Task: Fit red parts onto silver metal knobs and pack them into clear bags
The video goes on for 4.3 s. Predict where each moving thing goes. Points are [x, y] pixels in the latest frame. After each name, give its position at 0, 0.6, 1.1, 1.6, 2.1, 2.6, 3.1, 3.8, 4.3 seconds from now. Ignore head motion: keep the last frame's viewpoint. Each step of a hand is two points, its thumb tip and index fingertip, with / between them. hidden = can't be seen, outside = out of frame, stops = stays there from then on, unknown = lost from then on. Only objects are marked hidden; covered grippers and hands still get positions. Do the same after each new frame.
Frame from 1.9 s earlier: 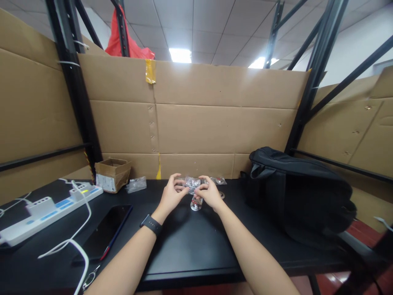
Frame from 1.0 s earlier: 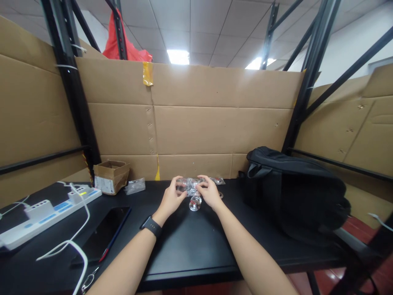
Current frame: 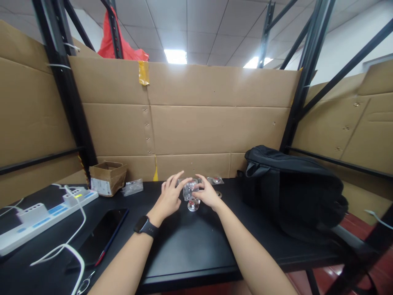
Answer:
clear plastic bag: [189, 188] [145, 172] [140, 184] [138, 186] [132, 188] stops
silver metal knob: [193, 202] [193, 202] [193, 202] [194, 201] [194, 188] [191, 188] [198, 185] [216, 192] hidden
small red plastic part: hidden [195, 202] [195, 202] [193, 200] [192, 188] [187, 189] [177, 184] hidden hidden
left hand: [178, 197]/[192, 181] [145, 173]/[148, 172] [139, 195]/[139, 190] [142, 190]/[144, 180] [192, 190]/[191, 189] [186, 190]/[190, 189] [176, 186]/[178, 186] [183, 196]/[185, 196] [193, 203]/[193, 207]
right hand: [193, 194]/[196, 177] [198, 185]/[202, 174] [196, 191]/[197, 178] [192, 206]/[190, 203] [193, 187]/[193, 187] [187, 194]/[192, 191] [194, 192]/[196, 182] [216, 198]/[214, 192] [210, 196]/[208, 188]

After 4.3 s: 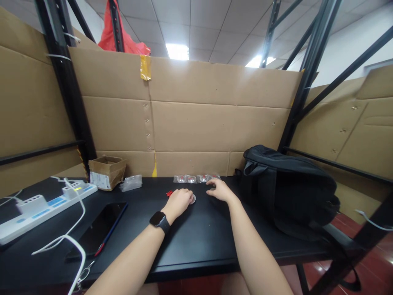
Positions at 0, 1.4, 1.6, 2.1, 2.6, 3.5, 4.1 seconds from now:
clear plastic bag: [191, 179] [191, 179] [191, 179] [191, 179] [191, 179] [189, 178] [189, 192]
silver metal knob: [192, 198] [214, 190] [212, 190] [213, 191] [214, 189] [215, 191] hidden
small red plastic part: [190, 198] [172, 193] hidden hidden hidden hidden hidden
left hand: [191, 199]/[191, 203] [169, 192]/[172, 186] [170, 191]/[173, 186] [169, 188]/[172, 183] [171, 188]/[173, 184] [169, 187]/[171, 182] [185, 195]/[187, 190]
right hand: [208, 193]/[206, 185] [210, 193]/[213, 187] [210, 194]/[213, 188] [214, 194]/[216, 188] [212, 191]/[212, 182] [190, 186]/[187, 173] [191, 200]/[190, 190]

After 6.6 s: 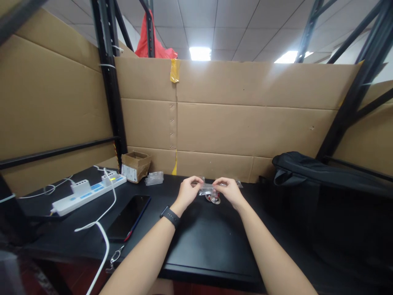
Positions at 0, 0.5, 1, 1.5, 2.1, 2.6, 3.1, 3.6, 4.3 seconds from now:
clear plastic bag: [207, 188] [212, 185] [160, 165] [157, 177] stops
silver metal knob: [214, 198] [214, 198] [214, 198] [214, 199] [216, 190] [211, 183] [227, 183] [236, 198] hidden
small red plastic part: hidden hidden [216, 198] [214, 200] [218, 189] [209, 184] [195, 190] [193, 194] hidden
left hand: [202, 184]/[203, 184] [206, 192]/[215, 187] [161, 166]/[162, 167] [155, 187]/[157, 181] [177, 176]/[177, 167] [207, 186]/[210, 186] [194, 188]/[193, 190] [192, 191]/[192, 191] [211, 196]/[213, 199]
right hand: [213, 186]/[214, 186] [213, 184]/[216, 184] [213, 189]/[214, 186] [217, 197]/[214, 190] [213, 197]/[213, 185] [208, 190]/[209, 179] [222, 189]/[223, 181] [237, 202]/[235, 194] [226, 195]/[224, 186]

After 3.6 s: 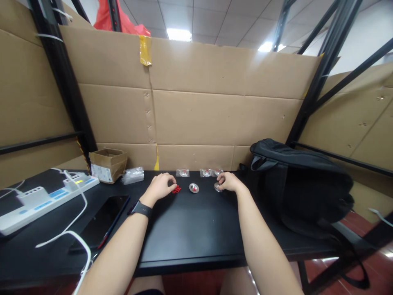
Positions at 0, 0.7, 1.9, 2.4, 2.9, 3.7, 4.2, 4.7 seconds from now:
clear plastic bag: [182, 173] [182, 173] [182, 173] [182, 173] [186, 169] [189, 181] stops
silver metal knob: [194, 188] [195, 186] [218, 184] [219, 186] [218, 187] hidden hidden hidden
small red plastic part: [194, 189] [194, 187] [174, 184] hidden hidden hidden hidden hidden
left hand: [175, 185]/[176, 185] [195, 187]/[197, 190] [175, 183]/[173, 185] [179, 178]/[181, 174] [185, 171]/[185, 172] [187, 174]/[187, 176] [185, 170]/[186, 170] [183, 169]/[183, 166]
right hand: [219, 190]/[218, 183] [209, 184]/[208, 176] [216, 190]/[218, 184] [217, 193]/[217, 185] [213, 183]/[214, 175] [199, 181]/[199, 181] [194, 182]/[194, 182] [197, 192]/[194, 182]

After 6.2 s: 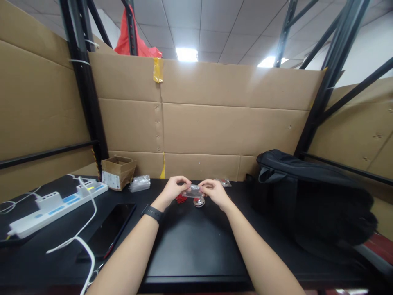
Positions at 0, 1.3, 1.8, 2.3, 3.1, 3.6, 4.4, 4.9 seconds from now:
clear plastic bag: [193, 191] [175, 166] [143, 181] [143, 183] stops
silver metal knob: [199, 200] [199, 200] [200, 201] [201, 200] [202, 198] [200, 198] [204, 188] [226, 196]
small red plastic part: [197, 200] [197, 200] [197, 200] [199, 201] [201, 198] [201, 195] [193, 187] [179, 196]
left hand: [192, 185]/[190, 185] [176, 176]/[181, 174] [148, 186]/[145, 185] [141, 193]/[144, 189] [190, 185]/[193, 180] [186, 189]/[188, 185] [191, 190]/[190, 192] [178, 193]/[178, 195]
right hand: [199, 188]/[199, 187] [203, 186]/[203, 184] [200, 195]/[198, 194] [201, 212]/[196, 196] [199, 207]/[196, 195] [199, 206]/[196, 192] [199, 194]/[202, 185] [224, 200]/[224, 191]

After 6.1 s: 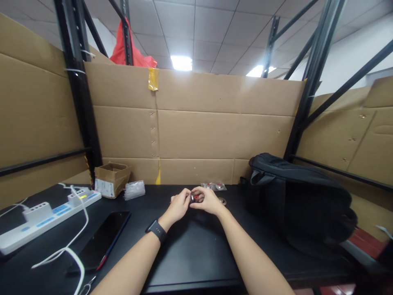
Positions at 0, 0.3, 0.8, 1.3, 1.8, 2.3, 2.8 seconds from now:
silver metal knob: [193, 197] [194, 194] [192, 196] [199, 191] [221, 199] [219, 203] hidden
small red plastic part: [195, 197] [191, 194] [189, 196] [187, 191] [178, 200] hidden hidden
left hand: [190, 196]/[192, 197] [187, 192]/[188, 194] [189, 193]/[190, 195] [184, 190]/[185, 191] [174, 200]/[178, 195] [175, 197]/[179, 195] [177, 198]/[180, 197]
right hand: [191, 208]/[191, 193] [198, 199]/[198, 195] [192, 200]/[192, 192] [198, 198]/[195, 193] [220, 205]/[219, 197] [214, 201]/[214, 194] [206, 197]/[204, 188]

